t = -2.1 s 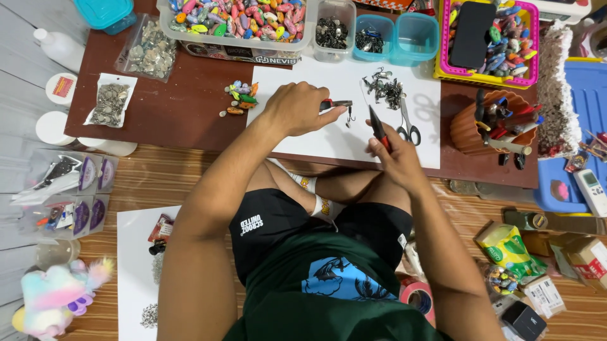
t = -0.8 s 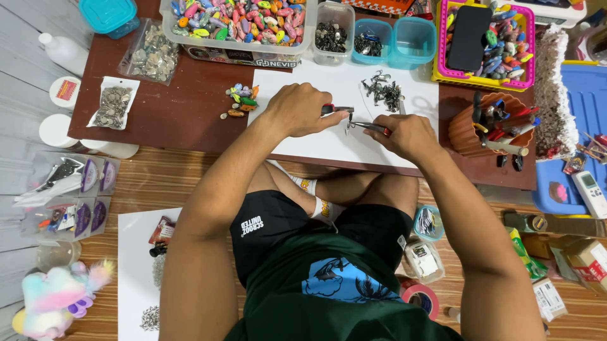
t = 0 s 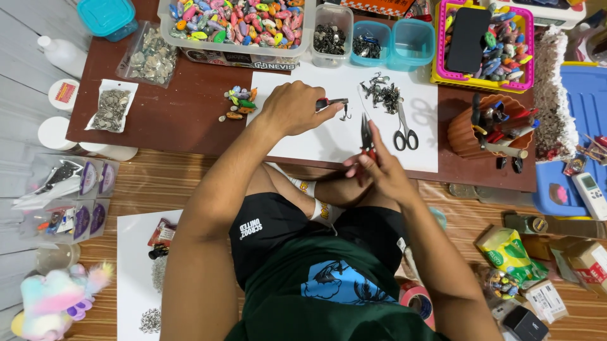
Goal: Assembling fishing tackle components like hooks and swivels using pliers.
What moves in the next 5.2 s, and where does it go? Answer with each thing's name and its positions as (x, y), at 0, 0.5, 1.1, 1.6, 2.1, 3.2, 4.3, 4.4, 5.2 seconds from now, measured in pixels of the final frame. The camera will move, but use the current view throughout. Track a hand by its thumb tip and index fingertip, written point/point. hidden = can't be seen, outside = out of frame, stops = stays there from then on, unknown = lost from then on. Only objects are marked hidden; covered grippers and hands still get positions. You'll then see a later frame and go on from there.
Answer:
small red-and-black pliers: (324, 102) (327, 103) (329, 106) (327, 110) (327, 107) (327, 109) (316, 100) (302, 98) (291, 97)
red-handled long-nose pliers: (367, 145) (346, 146) (350, 140) (353, 143) (349, 148) (359, 142) (372, 128) (376, 127) (386, 122)
black fishing hook with swivel: (345, 112) (349, 110) (352, 108) (350, 113) (351, 111) (347, 114) (337, 108) (326, 104) hidden
left hand: (334, 105)/(314, 111) (337, 105)/(317, 111) (339, 108)/(319, 114) (339, 110)/(319, 118) (339, 108)/(319, 115) (336, 108)/(317, 118) (326, 101)/(308, 107) (315, 99)/(296, 104) (301, 101)/(292, 98)
right hand: (362, 157)/(370, 120) (342, 158)/(354, 120) (352, 147)/(361, 116) (357, 145)/(361, 117) (349, 157)/(360, 123) (351, 160)/(359, 114) (371, 131)/(377, 103) (374, 129)/(379, 103) (386, 124)/(391, 102)

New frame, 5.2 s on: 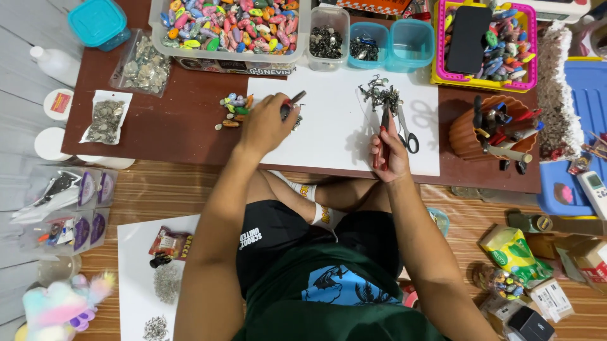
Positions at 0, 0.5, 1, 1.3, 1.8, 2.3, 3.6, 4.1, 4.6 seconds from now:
small red-and-black pliers: (287, 107) (363, 104) (369, 96) hidden hidden hidden hidden (367, 92) (366, 89)
left hand: (297, 112)/(288, 108) (371, 109)/(367, 102) (372, 110)/(367, 100) (374, 107)/(366, 103) (370, 103)/(367, 104) (370, 104)/(366, 101) (371, 103)/(365, 101) (368, 99)/(364, 99) (366, 100)/(366, 100)
right hand: (384, 132)/(389, 109) (390, 132)/(390, 122) (388, 134)/(391, 122) (388, 131)/(392, 115) (389, 129)/(394, 110) stops

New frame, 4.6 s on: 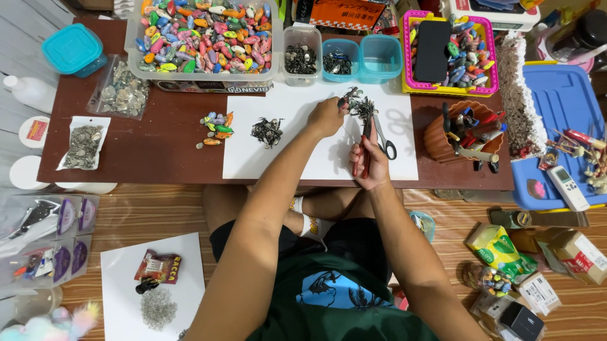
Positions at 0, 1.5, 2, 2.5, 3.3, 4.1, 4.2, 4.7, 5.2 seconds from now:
small red-and-black pliers: (342, 101) (333, 95) (336, 101) (312, 141) (317, 158) (312, 149) (311, 144) (321, 148) (321, 150)
red-handled long-nose pliers: (366, 137) (368, 137) (368, 136) (368, 140) (357, 147) (365, 154) (364, 155) (369, 158) (375, 162)
black fishing hook with swivel: hidden hidden hidden (334, 138) (335, 158) (339, 154) (339, 153) (343, 151) (346, 152)
left hand: (343, 112)/(343, 111) (339, 106)/(343, 103) (346, 111)/(349, 105) (325, 145)/(327, 140) (324, 157)/(329, 152) (323, 158)/(323, 148) (319, 149)/(319, 158) (323, 152)/(319, 160) (325, 156)/(319, 161)
right hand: (366, 139)/(371, 119) (369, 137)/(371, 124) (370, 137)/(369, 127) (361, 143)/(358, 132) (345, 150)/(342, 161) (345, 156)/(346, 161) (346, 155)/(345, 153) (348, 156)/(348, 156) (351, 155)/(353, 162)

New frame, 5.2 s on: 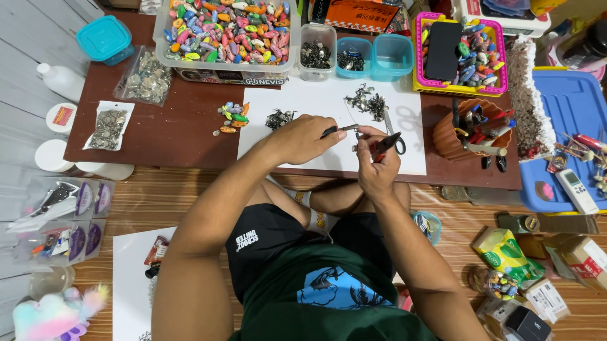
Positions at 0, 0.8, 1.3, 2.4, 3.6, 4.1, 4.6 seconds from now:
small red-and-black pliers: (333, 131) (333, 131) (331, 129) (311, 108) (312, 119) (312, 119) (308, 111)
red-handled long-nose pliers: (385, 146) (386, 145) (382, 140) (339, 148) (340, 147) (339, 149) (358, 145)
black fishing hook with swivel: (358, 134) (358, 135) (356, 131) (333, 114) (335, 121) (334, 122) (329, 119)
left hand: (337, 136)/(330, 143) (336, 134)/(328, 141) (337, 127)/(323, 138) (320, 108)/(300, 115) (322, 119)/(306, 124) (323, 119)/(306, 125) (319, 113)/(301, 113)
right hand: (362, 138)/(364, 145) (362, 137)/(362, 143) (359, 135)/(360, 139) (337, 165)/(344, 128) (342, 154)/(348, 125) (341, 154)/(344, 126) (352, 158)/(349, 146)

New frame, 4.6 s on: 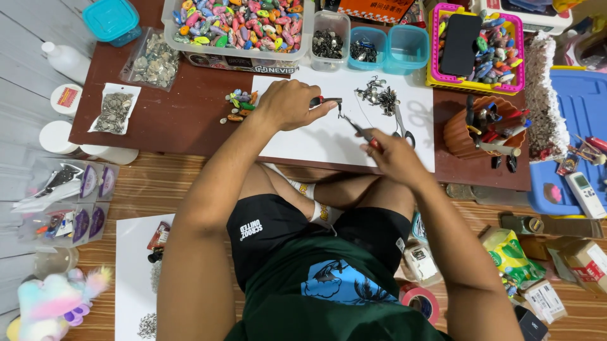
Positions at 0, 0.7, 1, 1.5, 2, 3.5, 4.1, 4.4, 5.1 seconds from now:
small red-and-black pliers: (319, 101) (321, 106) (322, 107) (319, 102) (312, 100) (365, 96) (367, 99) (367, 98) (358, 89)
red-handled long-nose pliers: (368, 137) (372, 130) (369, 128) (372, 134) (376, 120) (397, 115) stops
left hand: (330, 103)/(311, 103) (334, 108)/(315, 109) (335, 108)/(316, 109) (332, 103)/(313, 106) (323, 100)/(306, 102) (365, 96)/(370, 87) (361, 100)/(365, 93) (359, 99)/(364, 92) (361, 91)/(360, 84)
right hand: (362, 151)/(359, 138) (370, 136)/(366, 123) (368, 132)/(369, 122) (368, 147)/(364, 122) (376, 123)/(373, 107) (390, 119)/(387, 105) (385, 123)/(385, 106) stops

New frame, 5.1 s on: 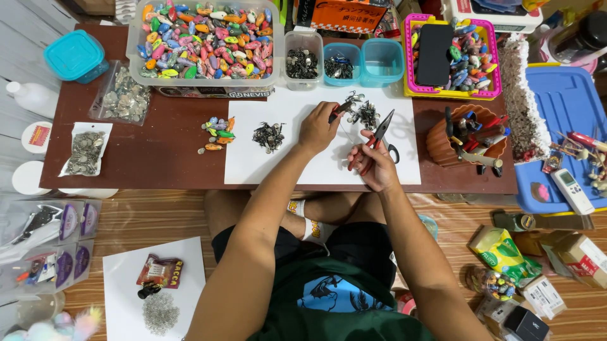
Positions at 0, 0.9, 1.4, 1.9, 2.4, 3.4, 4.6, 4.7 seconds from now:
small red-and-black pliers: (337, 113) (311, 141) (319, 146) (321, 148) (325, 150) (335, 144) (303, 131) (304, 135)
red-handled long-nose pliers: (377, 136) (378, 137) (361, 135) (348, 142) (349, 145) (373, 133) (363, 139) (357, 141)
black fishing hook with swivel: hidden (317, 140) (325, 143) (332, 145) (334, 144) hidden (325, 131) (329, 133)
left hand: (340, 115)/(338, 108) (324, 137)/(320, 136) (326, 142)/(324, 140) (326, 143)/(327, 140) (326, 145)/(330, 142) (334, 150)/(335, 137) (323, 136)/(318, 128) (325, 140)/(320, 133)
right hand: (365, 147)/(363, 130) (365, 147)/(364, 130) (347, 148)/(348, 135) (330, 146)/(333, 148) (333, 149)/(335, 150) (361, 135)/(357, 134) (342, 148)/(348, 142) (334, 153)/(341, 146)

